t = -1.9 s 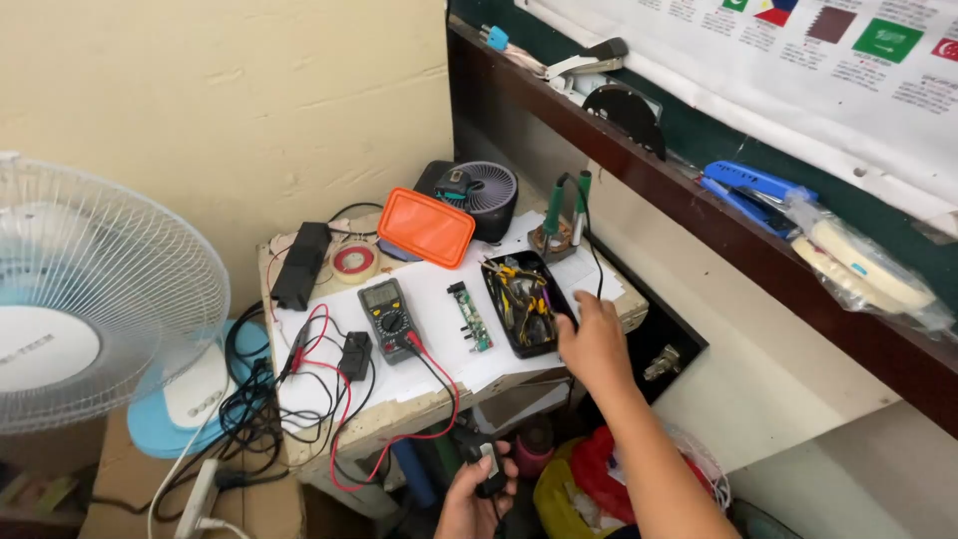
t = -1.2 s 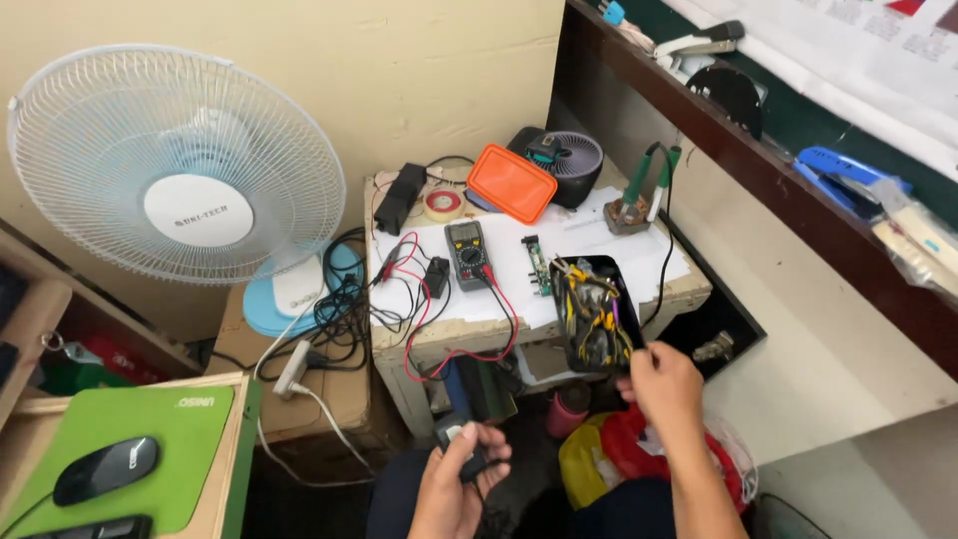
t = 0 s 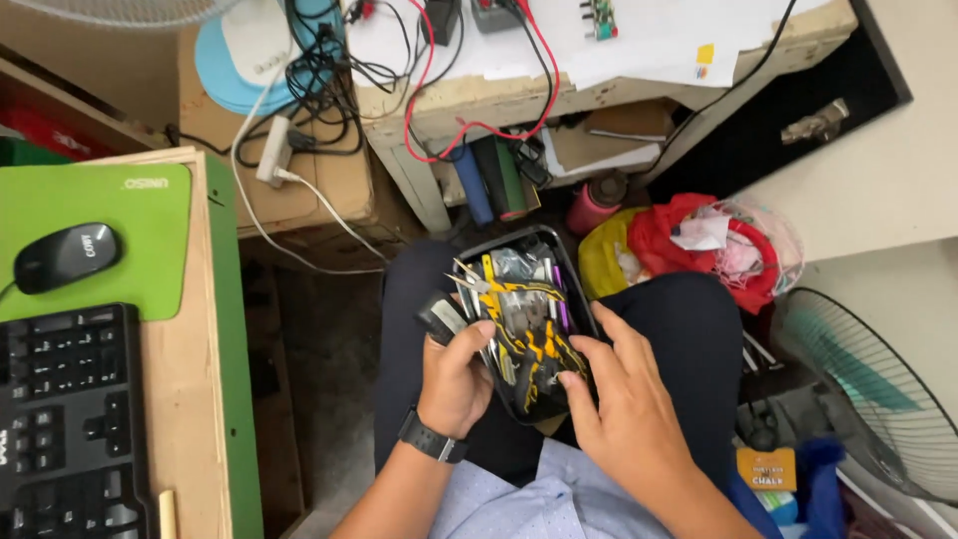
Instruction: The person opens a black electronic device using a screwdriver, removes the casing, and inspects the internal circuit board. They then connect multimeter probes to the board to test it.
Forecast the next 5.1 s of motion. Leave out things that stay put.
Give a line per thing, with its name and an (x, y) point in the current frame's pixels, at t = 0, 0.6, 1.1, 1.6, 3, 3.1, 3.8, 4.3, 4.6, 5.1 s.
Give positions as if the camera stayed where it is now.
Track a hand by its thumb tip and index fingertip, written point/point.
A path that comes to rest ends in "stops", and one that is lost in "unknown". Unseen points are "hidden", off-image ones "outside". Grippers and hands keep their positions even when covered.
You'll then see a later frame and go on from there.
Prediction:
pliers with thick black and yellow handles: (545, 353) (526, 356) (520, 354) (526, 351) (540, 346) (538, 346) (537, 341) (535, 346) (540, 348) (544, 347)
left hand: (491, 322)/(484, 290) (490, 325)/(485, 302) (477, 319)/(476, 303) (482, 313)/(475, 309) (501, 303)/(492, 293) (502, 303)/(494, 298) (494, 305)/(486, 297) (489, 312)/(483, 309) (492, 313)/(487, 306) (494, 313)/(483, 314)
right hand: (568, 374)/(575, 339) (538, 404)/(559, 362) (556, 426)/(533, 369) (591, 374)/(562, 355) (564, 381)/(559, 344) (555, 376)/(555, 345) (554, 356)/(544, 351) (563, 370)/(564, 366) (561, 375)/(559, 369) (558, 368)/(550, 349)

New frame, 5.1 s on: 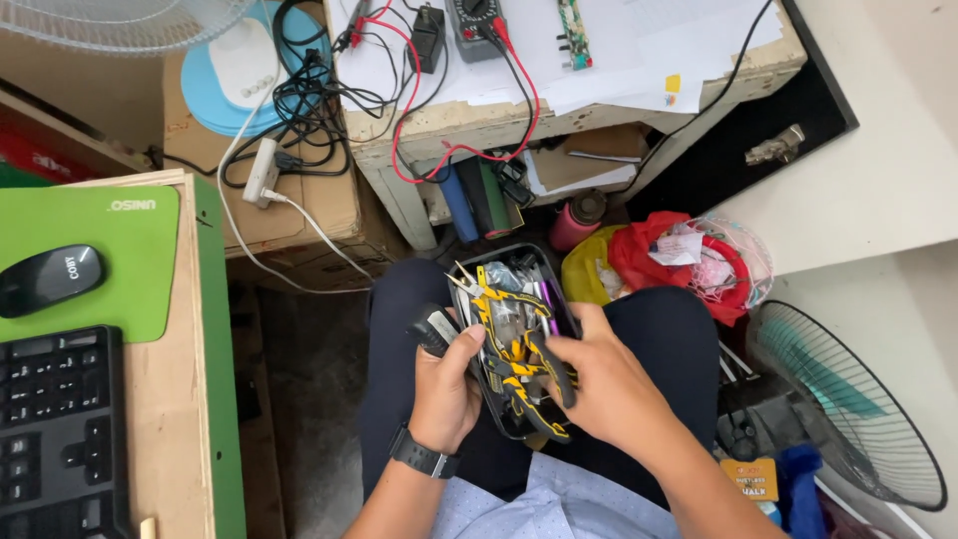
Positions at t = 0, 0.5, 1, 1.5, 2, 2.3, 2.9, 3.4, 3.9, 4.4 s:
black plastic tool tray: (518, 338) (516, 339) (514, 340) (516, 344) (513, 343) (513, 344) (519, 347) (545, 330) (665, 36) (660, 22)
black power adapter with white label: (436, 331) (438, 332) (439, 331) (438, 331) (436, 329) (437, 332) (438, 328) (454, 317) (461, 254) (466, 258)
pliers with thick black and yellow handles: (528, 359) (528, 351) (525, 354) (529, 361) (528, 360) (527, 364) (676, 35) stops
left hand: (480, 328)/(469, 329) (481, 327)/(478, 325) (482, 328)/(479, 322) (480, 333)/(475, 326) (476, 334)/(479, 311) (473, 335)/(475, 314) (473, 335)/(466, 319) (488, 310)/(493, 313) (491, 247)/(503, 252) (497, 250)/(501, 255)
right hand: (543, 381)/(535, 362) (552, 374)/(545, 344) (544, 387)/(545, 375) (551, 369)/(551, 374) (551, 366)/(546, 360) (549, 359)/(541, 348) (567, 358)/(571, 308) (597, 325)/(590, 293) (724, 50)/(730, 24) (709, 20)/(704, 23)

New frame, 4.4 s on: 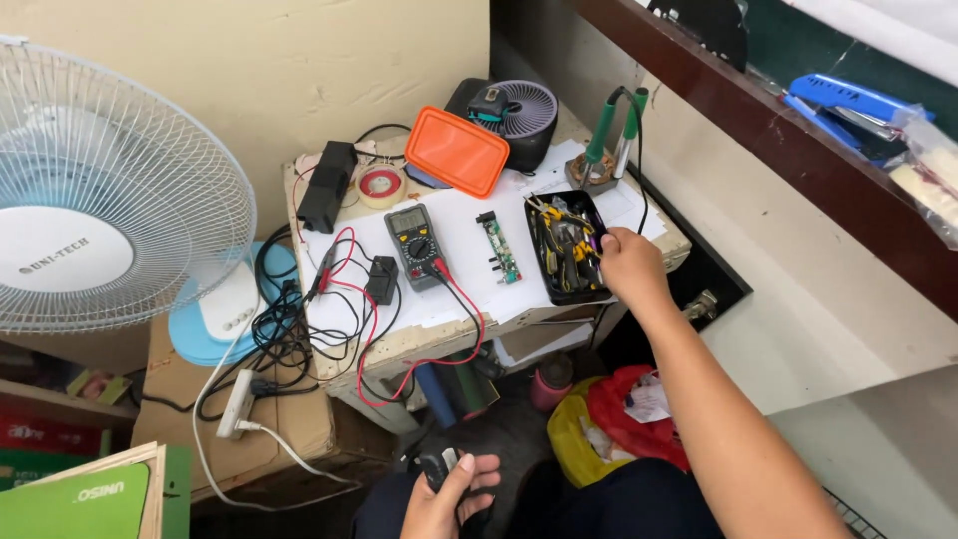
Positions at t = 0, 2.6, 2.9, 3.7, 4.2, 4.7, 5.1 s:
black power adapter with white label: (442, 469) hidden (448, 446) (457, 467) (433, 480) (428, 473) (424, 467)
small silver screwdriver: hidden hidden (549, 211) (516, 490) (492, 510) (474, 514) (455, 515)
right hand: (608, 234)/(607, 232) (539, 216)/(549, 216) (550, 236)/(562, 206) (531, 501)/(549, 503) (501, 521)/(482, 508) (478, 524)/(463, 507) (463, 523)/(448, 507)

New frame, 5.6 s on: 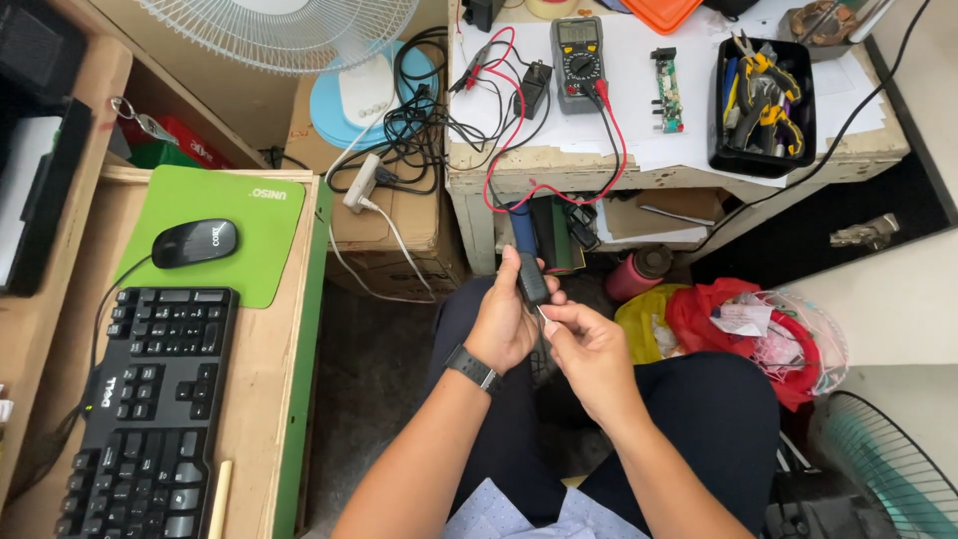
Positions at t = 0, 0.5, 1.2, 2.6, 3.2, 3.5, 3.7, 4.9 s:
black power adapter with white label: (531, 280) (531, 283) (527, 281) (534, 269) (549, 276) (555, 267) (557, 268) (539, 271)
small silver screwdriver: (545, 319) (543, 319) (538, 315) hidden (570, 306) (575, 299) (573, 299) (555, 298)
left hand: (508, 248)/(542, 266) (511, 250)/(541, 269) (508, 251)/(547, 285) (534, 261)/(514, 249) (545, 265)/(535, 246) (567, 282)/(541, 240) (579, 299)/(546, 239) (531, 275)/(540, 256)
right hand: (545, 326)/(538, 309) (546, 328)/(539, 312) (541, 319)/(536, 307) (565, 295)/(565, 292) (576, 309)/(571, 304) (584, 301)/(577, 299) (587, 304)/(579, 302) (562, 310)/(555, 299)

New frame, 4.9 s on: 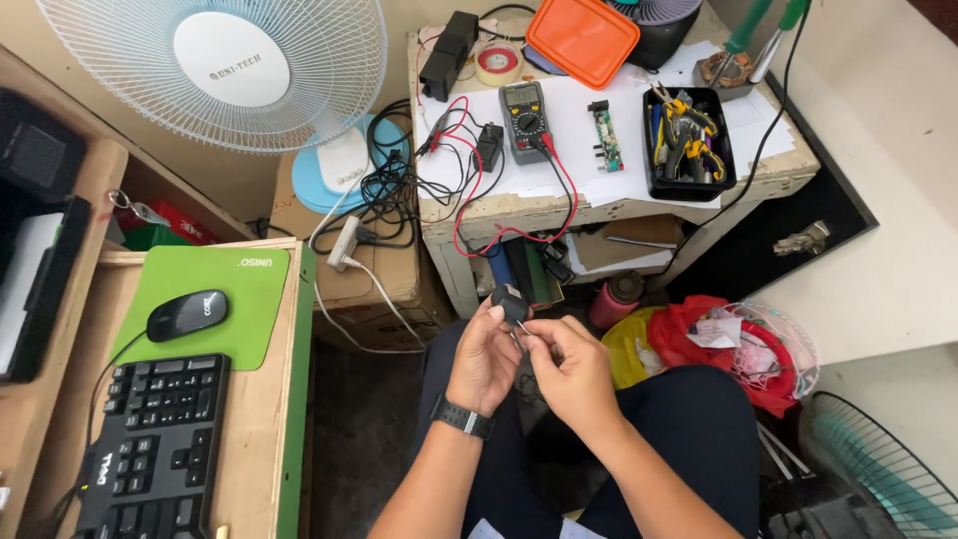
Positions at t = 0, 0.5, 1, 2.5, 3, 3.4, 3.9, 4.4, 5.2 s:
black power adapter with white label: (509, 305) (525, 312) (541, 323) (540, 321) (522, 307) (526, 317) (556, 333) (568, 345) (560, 338)
small silver screwdriver: (524, 328) (548, 347) hidden hidden (545, 339) (555, 344) (569, 350) (580, 356) hidden
left hand: (502, 310)/(509, 292) (541, 334)/(522, 291) (556, 351)/(537, 300) (552, 346)/(536, 299) (537, 326)/(514, 291) (548, 340)/(512, 293) (576, 362)/(545, 301) (581, 373)/(568, 312) (568, 367)/(556, 306)
right hand: (532, 339)/(524, 329) (562, 353)/(550, 351) (568, 359)/(558, 359) (566, 358)/(560, 362) (547, 345)/(542, 342) (569, 357)/(565, 353) (582, 357)/(570, 344) (592, 362)/(578, 351) (569, 345)/(563, 339)

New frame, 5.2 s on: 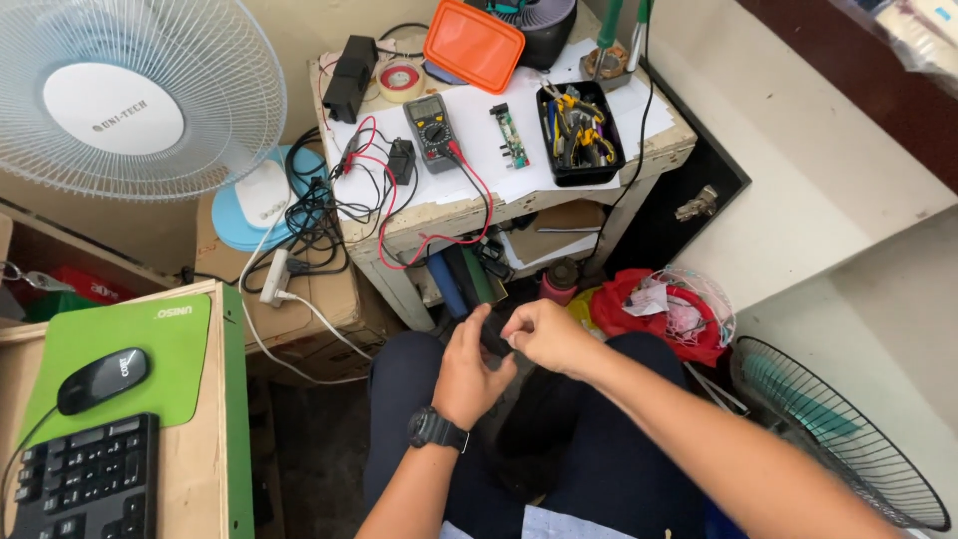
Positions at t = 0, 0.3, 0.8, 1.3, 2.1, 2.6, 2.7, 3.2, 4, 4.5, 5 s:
black power adapter with white label: (495, 332) (509, 346) (478, 332) (491, 335) (466, 334) (447, 347) (452, 347) (456, 349) (464, 340) (456, 340) (469, 341)
small silver screwdriver: hidden hidden (538, 340) (528, 337) (503, 351) (478, 358) (481, 358) (471, 368) (486, 363) (475, 356) (491, 362)
left hand: (508, 359)/(487, 303) (521, 372)/(509, 310) (472, 332)/(481, 309) (487, 338)/(485, 309) (454, 332)/(444, 315) (436, 311)/(440, 320) (437, 314)/(446, 321) (442, 325)/(455, 325) (430, 314)/(465, 314) (426, 317)/(455, 314) (436, 313)/(467, 318)
right hand: (507, 338)/(501, 333) (522, 344)/(514, 345) (515, 344)/(513, 325) (515, 347)/(504, 326) (503, 360)/(496, 342) (483, 370)/(474, 357) (485, 373)/(479, 362) (481, 378)/(474, 372) (497, 371)/(488, 365) (485, 362)/(476, 354) (500, 363)/(499, 367)

